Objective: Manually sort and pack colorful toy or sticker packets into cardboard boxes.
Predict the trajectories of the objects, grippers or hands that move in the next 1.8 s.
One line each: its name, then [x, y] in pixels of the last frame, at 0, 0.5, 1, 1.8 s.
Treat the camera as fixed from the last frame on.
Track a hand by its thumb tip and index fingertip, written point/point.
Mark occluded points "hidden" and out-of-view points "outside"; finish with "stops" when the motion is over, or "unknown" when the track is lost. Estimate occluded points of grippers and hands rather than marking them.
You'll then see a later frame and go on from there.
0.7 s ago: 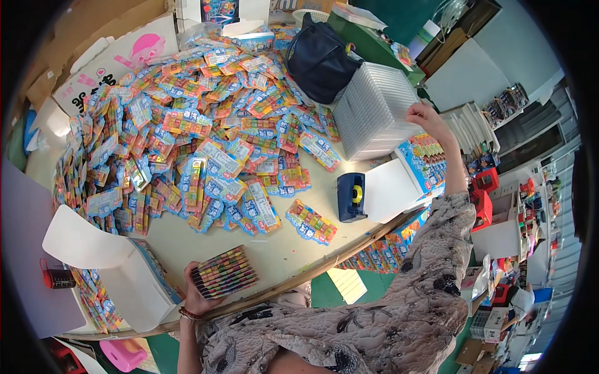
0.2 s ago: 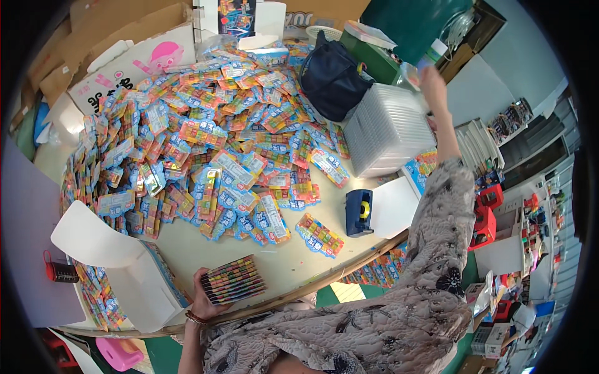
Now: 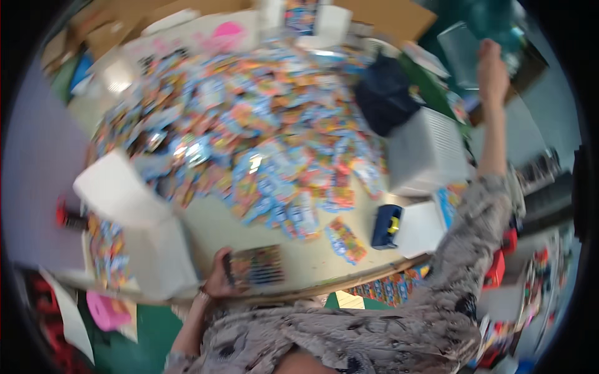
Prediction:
clear ribbed plastic tray: [461, 56] [122, 253] [175, 256] [172, 252]
left hand: [249, 291]/[233, 250] [259, 282]/[241, 247] stops
right hand: [486, 55]/[485, 43] [126, 219]/[128, 209] [166, 246]/[154, 224] [289, 280]/[272, 241]

